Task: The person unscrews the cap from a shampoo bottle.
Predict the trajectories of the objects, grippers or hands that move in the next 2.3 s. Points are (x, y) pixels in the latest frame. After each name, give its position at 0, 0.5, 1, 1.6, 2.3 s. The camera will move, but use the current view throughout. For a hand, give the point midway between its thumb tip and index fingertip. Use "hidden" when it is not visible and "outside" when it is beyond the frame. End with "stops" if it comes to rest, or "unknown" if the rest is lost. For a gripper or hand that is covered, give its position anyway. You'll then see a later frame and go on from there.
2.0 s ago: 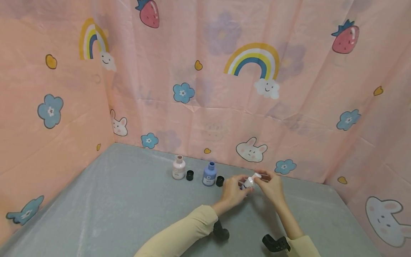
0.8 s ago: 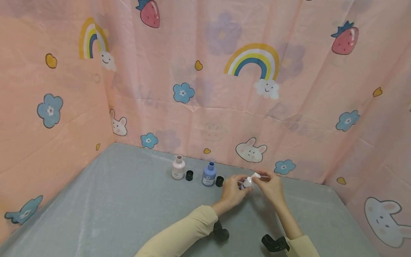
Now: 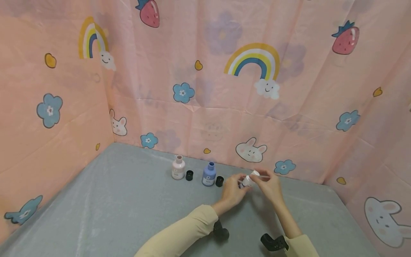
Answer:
right hand: (259, 171) (259, 172) (259, 172) (263, 174) (265, 177)

